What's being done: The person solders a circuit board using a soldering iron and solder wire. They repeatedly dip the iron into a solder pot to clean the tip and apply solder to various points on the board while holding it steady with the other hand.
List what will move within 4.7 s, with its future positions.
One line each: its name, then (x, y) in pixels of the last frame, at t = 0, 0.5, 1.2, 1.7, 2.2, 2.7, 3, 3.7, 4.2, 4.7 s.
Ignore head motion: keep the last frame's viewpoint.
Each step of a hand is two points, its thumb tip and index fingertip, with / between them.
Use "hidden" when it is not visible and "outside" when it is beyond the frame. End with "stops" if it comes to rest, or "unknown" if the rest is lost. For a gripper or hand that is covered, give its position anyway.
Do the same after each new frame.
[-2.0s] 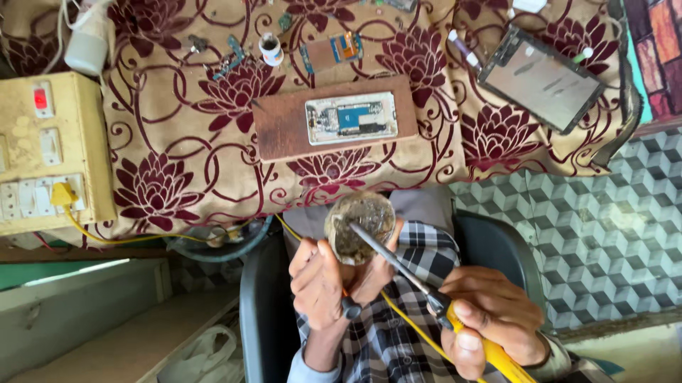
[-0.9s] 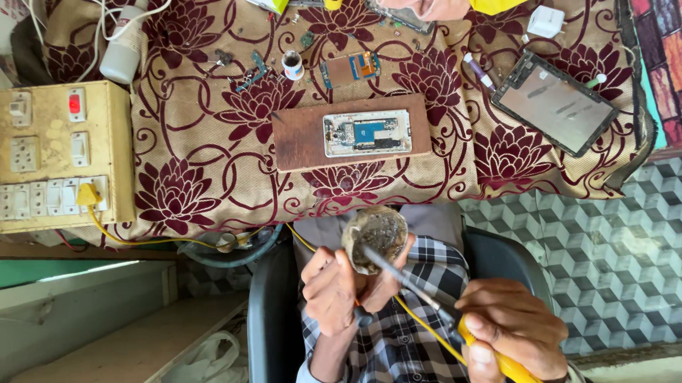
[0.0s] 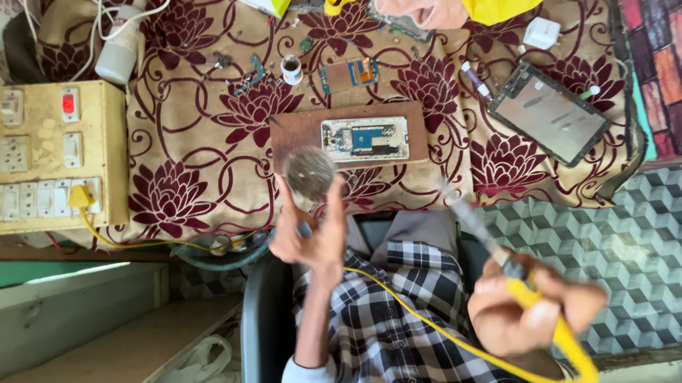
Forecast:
yellow soldering iron: (518, 285) (502, 182) (455, 135) (451, 141) (454, 140) (465, 132) (466, 135) (460, 136) stops
round metal solder tin: (309, 172) (296, 139) stops
opened white phone with circuit board: (364, 139) (364, 139) (364, 139) (364, 139) (364, 139) (367, 134) (377, 130) (380, 127) (374, 131) (374, 131)
small dark-handled screwdriver: (321, 233) (293, 168) (304, 123) (317, 121) (322, 115) (325, 111) (327, 108) (332, 102) (346, 118) (336, 128)
left hand: (335, 188)/(298, 192) (319, 154)/(261, 148) (317, 117)/(323, 114) (320, 122)/(332, 117) (322, 115)/(336, 115) (356, 165)/(364, 148) (358, 145)/(354, 128) (334, 110)/(342, 108) (339, 114)/(356, 117) (339, 130)/(349, 128)
right hand: (539, 295)/(545, 270) (510, 200)/(512, 175) (468, 132)/(457, 130) (463, 138)/(459, 132) (471, 138)/(467, 133) (480, 137)/(476, 130) (482, 135)/(476, 133) (474, 132)/(470, 134) stops

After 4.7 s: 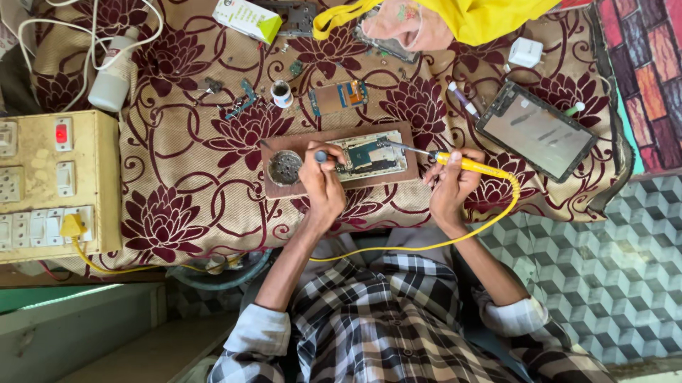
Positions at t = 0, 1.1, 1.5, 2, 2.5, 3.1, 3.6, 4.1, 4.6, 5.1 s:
opened white phone with circuit board: (363, 156) (363, 156) (363, 156) (354, 155) stops
small dark-handled screwdriver: (322, 157) (337, 155) (328, 157) (347, 168) (354, 171) (364, 172) (368, 173) (369, 175) (367, 175) (364, 172)
left hand: (325, 160)/(335, 156) (339, 149)/(347, 146) (331, 151)/(340, 150) (348, 160)/(350, 157) (346, 170)/(351, 167) (354, 176)/(361, 166) (355, 174)/(362, 167) (358, 176)/(367, 168) (357, 175)/(365, 169) (354, 173)/(362, 167)

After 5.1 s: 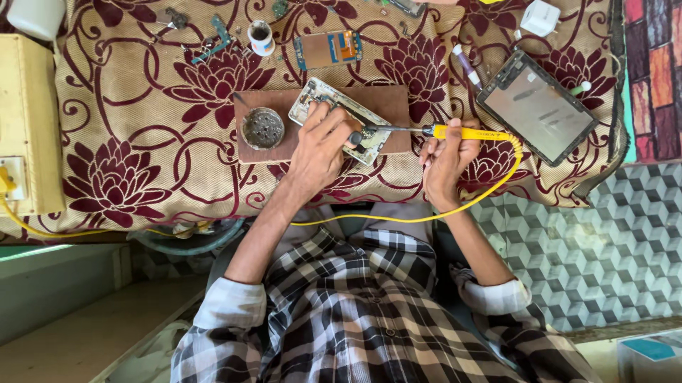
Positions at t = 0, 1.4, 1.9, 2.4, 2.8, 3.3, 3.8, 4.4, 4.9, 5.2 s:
small dark-handled screwdriver: (355, 138) (327, 105) (340, 113) (346, 117) (346, 118) (352, 120) (353, 121) (352, 121) (355, 122) (358, 124)
left hand: (343, 139)/(353, 132) (330, 105)/(340, 105) (334, 126)/(350, 115) (337, 129)/(353, 115) (339, 127)/(353, 116) (342, 129)/(355, 119) (344, 130)/(358, 119) stops
right hand: (456, 121)/(452, 131) (448, 121)/(444, 133) (450, 122)/(447, 132) (446, 125)/(442, 132) stops

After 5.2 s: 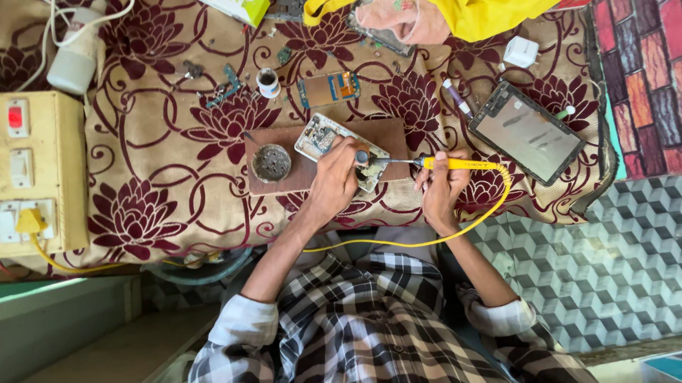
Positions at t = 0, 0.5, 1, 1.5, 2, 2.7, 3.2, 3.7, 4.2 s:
yellow soldering iron: (429, 163) (437, 164) (456, 155) (464, 160) (455, 165) (452, 165) (391, 185) (373, 205) (434, 298)
round metal solder tin: (271, 163) (271, 163) (271, 163) (271, 163) (271, 163) (271, 163) (271, 163) (276, 169) (345, 220)
opened white phone with circuit board: (342, 152) (342, 152) (342, 152) (341, 161) (331, 160) (330, 156) (329, 163) stops
small dark-handled screwdriver: (361, 157) (359, 157) (327, 192) hidden hidden hidden (219, 205) (249, 199) (316, 317)
left hand: (352, 165)/(364, 154) (350, 164)/(361, 156) (329, 192)/(337, 185) (374, 210)/(375, 194) (319, 221)/(330, 198) (343, 208)/(333, 174) (275, 200)/(218, 173) (291, 191)/(248, 167) (353, 253)/(296, 229)
right hand: (441, 154)/(441, 161) (453, 155)/(449, 163) (476, 153)/(465, 152) (485, 153)/(469, 154) (475, 160)/(467, 160) (472, 162)/(462, 162) (406, 184)/(401, 179) (375, 207)/(378, 196) (438, 317)/(456, 302)

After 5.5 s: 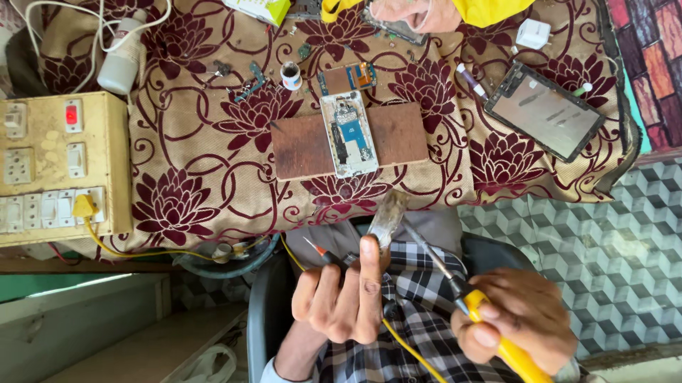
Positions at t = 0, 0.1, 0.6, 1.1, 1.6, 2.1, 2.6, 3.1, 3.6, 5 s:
yellow soldering iron: (474, 303) (479, 302) (474, 291) (474, 262) (486, 179) (489, 152) (472, 133) (458, 139) (460, 139) (445, 149)
round metal solder tin: (386, 220) (385, 221) (379, 211) (369, 208) (307, 160) (305, 148) stops
small dark-handled screwdriver: (328, 256) (328, 258) (327, 253) (306, 214) (293, 191) (303, 197) (337, 200) (337, 136) (344, 142) (332, 145)
left hand: (368, 241)/(357, 234) (368, 241)/(357, 235) (356, 240)/(350, 226) (365, 225)/(341, 214) (326, 171)/(282, 165) (340, 180)/(302, 170) (366, 187)/(323, 169) (349, 140)/(338, 111) (345, 146)/(329, 114) (348, 148)/(315, 119)
right hand: (483, 318)/(488, 305) (497, 317)/(499, 302) (497, 309)/(495, 287) (493, 274)/(508, 262) (512, 187)/(497, 179) (514, 151)/(489, 150) (492, 131)/(476, 129) (477, 136)/(464, 134) (479, 138)/(464, 136) (466, 142)/(453, 144)

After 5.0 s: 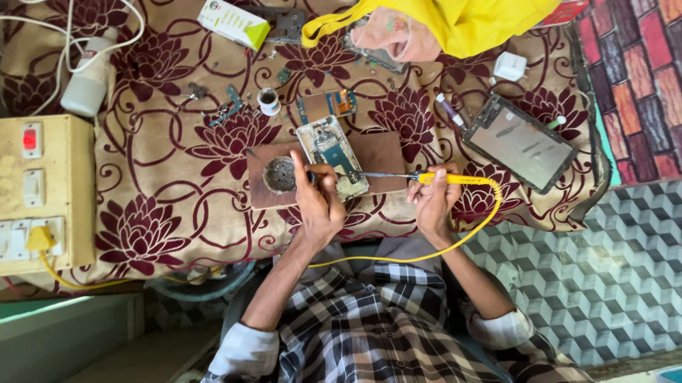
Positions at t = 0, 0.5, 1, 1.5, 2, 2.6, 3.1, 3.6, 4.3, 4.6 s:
yellow soldering iron: (425, 178) (437, 170) (437, 175) (440, 181) (441, 176) (441, 176) (438, 177) (428, 182) (445, 175) (443, 178)
opened white phone with circuit board: (332, 159) (332, 159) (339, 158) (342, 162) (343, 162) (342, 163) (342, 162) (343, 161) (341, 158) (346, 162)
small dark-handled screwdriver: (310, 177) (308, 169) (317, 152) (321, 172) hidden hidden hidden hidden hidden hidden
left hand: (327, 179)/(292, 152) (320, 171)/(287, 148) (330, 162)/(309, 132) (341, 185)/(302, 150) (348, 193)/(346, 160) (332, 179)/(315, 130) (332, 175)/(305, 126) (333, 176)/(306, 127) (348, 182)/(305, 144) (343, 179)/(314, 128)
right hand: (446, 172)/(433, 173) (457, 167)/(441, 165) (459, 170)/(442, 169) (465, 172)/(445, 169) (464, 170)/(445, 168) (463, 172)/(445, 171) (460, 170)/(442, 172) (447, 174)/(436, 178) (470, 172)/(449, 170) (467, 175)/(447, 172)

